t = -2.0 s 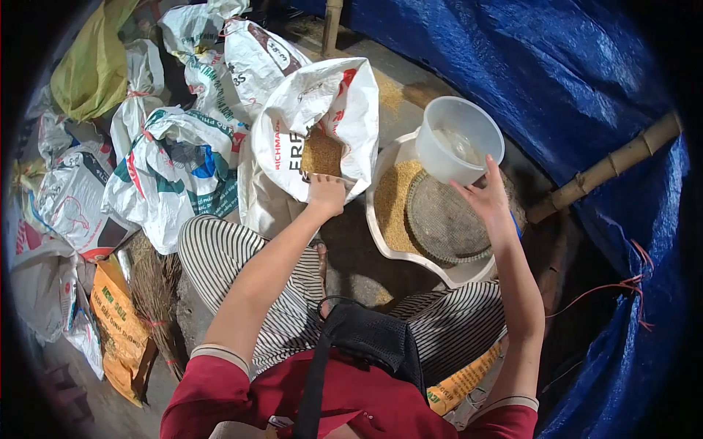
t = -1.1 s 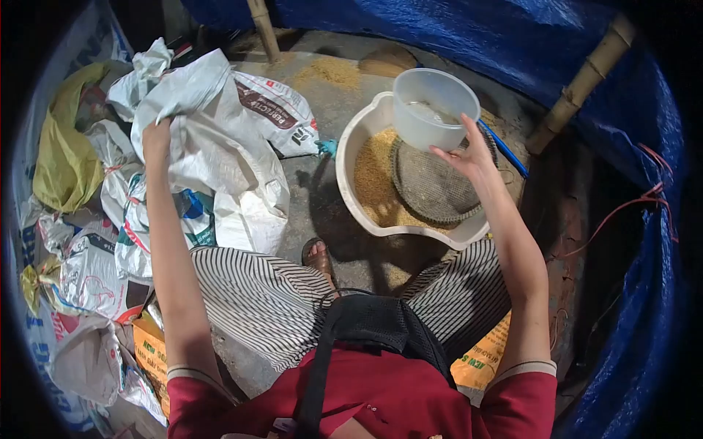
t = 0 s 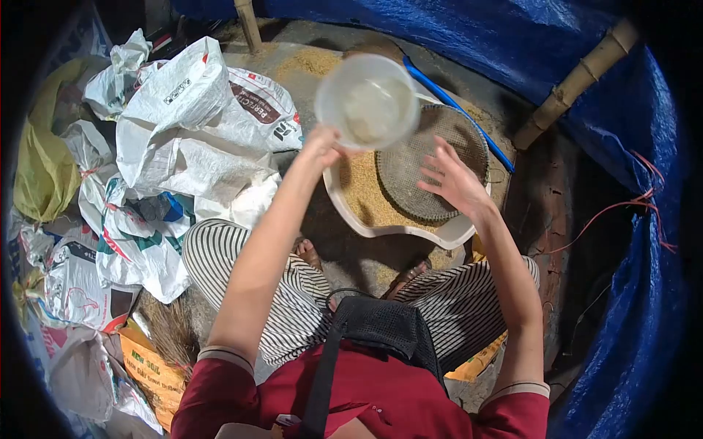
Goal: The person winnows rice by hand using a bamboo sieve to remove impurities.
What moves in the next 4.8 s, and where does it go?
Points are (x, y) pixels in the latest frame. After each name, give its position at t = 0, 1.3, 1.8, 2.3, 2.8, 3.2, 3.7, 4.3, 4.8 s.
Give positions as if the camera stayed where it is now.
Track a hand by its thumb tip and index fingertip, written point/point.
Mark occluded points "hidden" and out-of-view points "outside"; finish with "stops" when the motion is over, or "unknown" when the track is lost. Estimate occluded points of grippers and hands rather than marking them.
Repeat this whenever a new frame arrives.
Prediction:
translucent plastic tub: (367, 103) (293, 155) (299, 154) stops
round bamboo sieve: (432, 164) (431, 162) (424, 160) (438, 130) (420, 140) (406, 161) (409, 171) (412, 155) (438, 143)
left hand: (340, 130)/(339, 117) (330, 132)/(300, 116) (339, 173)/(325, 138) (333, 172)/(322, 138) (333, 172)/(321, 139) (334, 172)/(322, 138) (332, 160)/(324, 137) (335, 155)/(325, 138) (403, 152)/(391, 113)
right hand: (443, 150)/(437, 142) (467, 182)/(487, 185) (458, 180)/(461, 185) (474, 175)/(490, 153) (454, 180)/(470, 149) (444, 193)/(459, 170) (433, 207)/(432, 203) (437, 208)/(427, 207) (443, 216)/(425, 208)

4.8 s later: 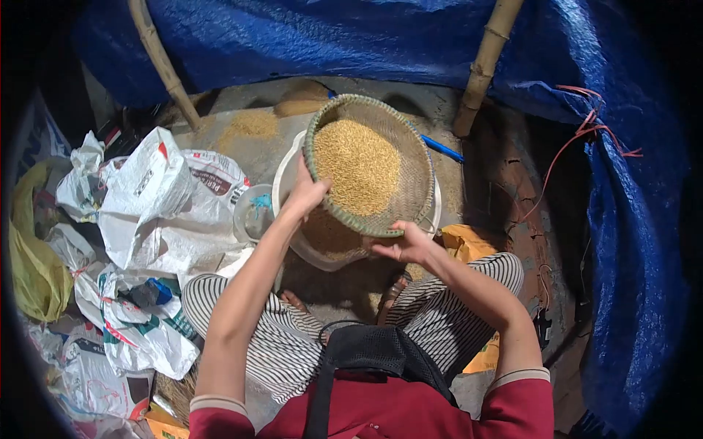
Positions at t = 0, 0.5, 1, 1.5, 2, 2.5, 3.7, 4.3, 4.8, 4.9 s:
round bamboo sieve: (369, 165) (341, 172) (348, 150) (352, 173) (350, 181) (351, 167) (355, 147) (352, 146) (352, 140) (353, 139)
left hand: (329, 186)/(311, 155) (298, 200)/(294, 190) (292, 188)/(283, 168) (300, 205)/(291, 189) (296, 203)/(288, 186) (296, 189)/(291, 173) (296, 181)/(286, 162) (291, 176)/(281, 154) stops
right hand: (391, 228)/(375, 227) (431, 163)/(422, 183) (407, 182)/(413, 169) (407, 193)/(410, 187) (402, 201)/(402, 201) (405, 192)/(405, 188) (414, 181)/(419, 168) (410, 184)/(410, 180) (409, 184)/(414, 172) (412, 180)/(417, 167)

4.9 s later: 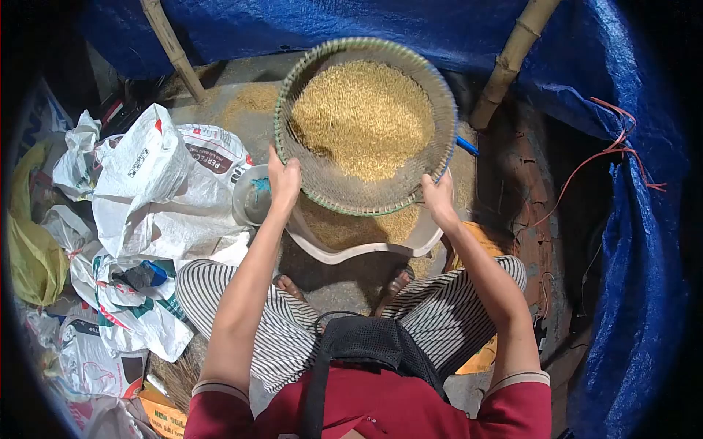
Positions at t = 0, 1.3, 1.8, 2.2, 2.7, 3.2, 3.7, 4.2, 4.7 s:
round bamboo sieve: (366, 126) (362, 140) (365, 133) (361, 167) (360, 168) (362, 149) (367, 121) (362, 145) (358, 172)
left hand: (291, 164)/(280, 138) (294, 170)/(287, 149) (293, 170)/(284, 147) (297, 184)/(292, 168) (298, 180)/(291, 164) (296, 177)/(289, 154) (288, 162)/(280, 139) (297, 169)/(291, 153) (299, 185)/(291, 170)
right hand: (427, 175)/(433, 162) (420, 184)/(423, 175) (422, 182)/(427, 172) (416, 194)/(417, 194) (417, 193)/(417, 195) (421, 186)/(425, 178) (426, 180)/(433, 164) (421, 185)/(424, 179) (415, 198)/(416, 200)

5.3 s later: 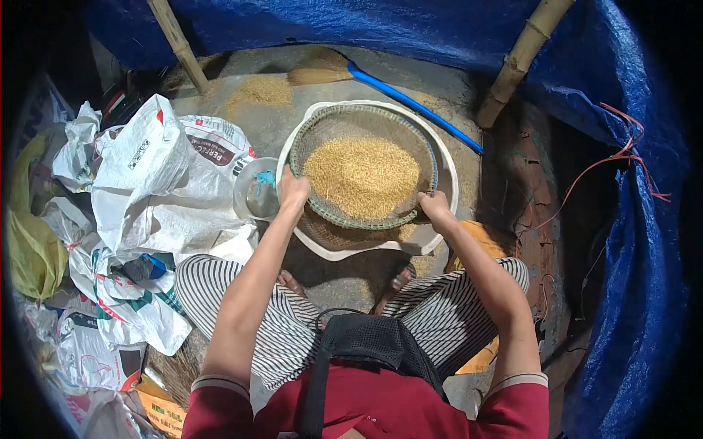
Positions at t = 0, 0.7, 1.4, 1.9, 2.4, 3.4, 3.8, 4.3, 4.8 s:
round bamboo sieve: (364, 166) (364, 158) (363, 160) (370, 137) (364, 163) (365, 154) (371, 130) (368, 157) (363, 167)
left hand: (300, 176)/(295, 163) (300, 173)/(296, 159) (301, 173)/(297, 159) (296, 167)/(292, 144) (298, 175)/(293, 155) (297, 168)/(290, 149) (293, 161)/(285, 138) (300, 173)/(295, 153) (299, 176)/(295, 162)
right hand: (420, 194)/(422, 194) (420, 191)/(423, 185) (418, 190)/(418, 196) (433, 182)/(434, 174) (424, 193)/(421, 197) (427, 180)/(425, 183) (429, 179)/(427, 180) (425, 191)/(423, 196) (421, 189)/(421, 196)

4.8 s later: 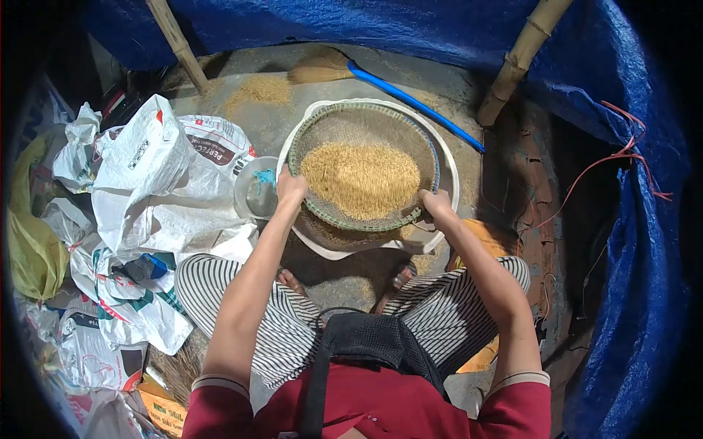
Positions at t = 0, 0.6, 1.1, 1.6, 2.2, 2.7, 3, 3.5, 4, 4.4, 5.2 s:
round bamboo sieve: (364, 166) (364, 162) (366, 144) (375, 120) (376, 118) (367, 143) (364, 149) (371, 123) (370, 129) (364, 169) (366, 156)
left hand: (299, 175)/(295, 161) (297, 174)/(292, 158) (296, 165)/(292, 144) (293, 155)/(286, 132) (293, 153)/(286, 133) (295, 161)/(291, 145) (294, 166)/(289, 150) (291, 158)/(283, 136) (295, 156)/(288, 135) (299, 174)/(292, 163) (300, 169)/(293, 154)
right hand: (422, 188)/(422, 194) (422, 189)/(421, 194) (429, 180)/(428, 183) (436, 174)/(435, 171) (434, 176)/(433, 173) (426, 182)/(425, 187) (427, 179)/(425, 181) (432, 176)/(432, 180) (430, 182)/(430, 185) (420, 193)/(419, 201) (423, 190)/(422, 197)

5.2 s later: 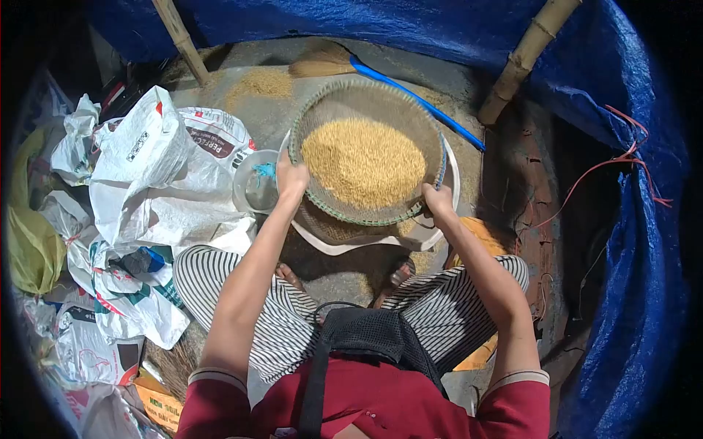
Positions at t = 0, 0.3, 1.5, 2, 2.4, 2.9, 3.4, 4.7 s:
translucent plastic tub: (257, 182) (257, 182) (257, 182) (257, 182) (257, 182) (257, 182) (263, 182) (336, 169)
round bamboo sieve: (368, 151) (367, 139) (365, 152) (366, 146) (362, 139) (382, 148) (374, 133) (432, 115)
left hand: (300, 163)/(294, 148) (296, 156)/(289, 138) (294, 163)/(290, 148) (294, 159)/(289, 141) (293, 165)/(287, 145) (254, 157)/(240, 155) (253, 200)/(253, 203) (301, 164)/(299, 157)
right hand: (424, 187)/(423, 194) (428, 177)/(427, 179) (423, 188)/(421, 196) (427, 179)/(426, 187) (424, 178)/(423, 177) (414, 189)/(399, 195) (402, 171)/(384, 179) (455, 177)/(450, 177)

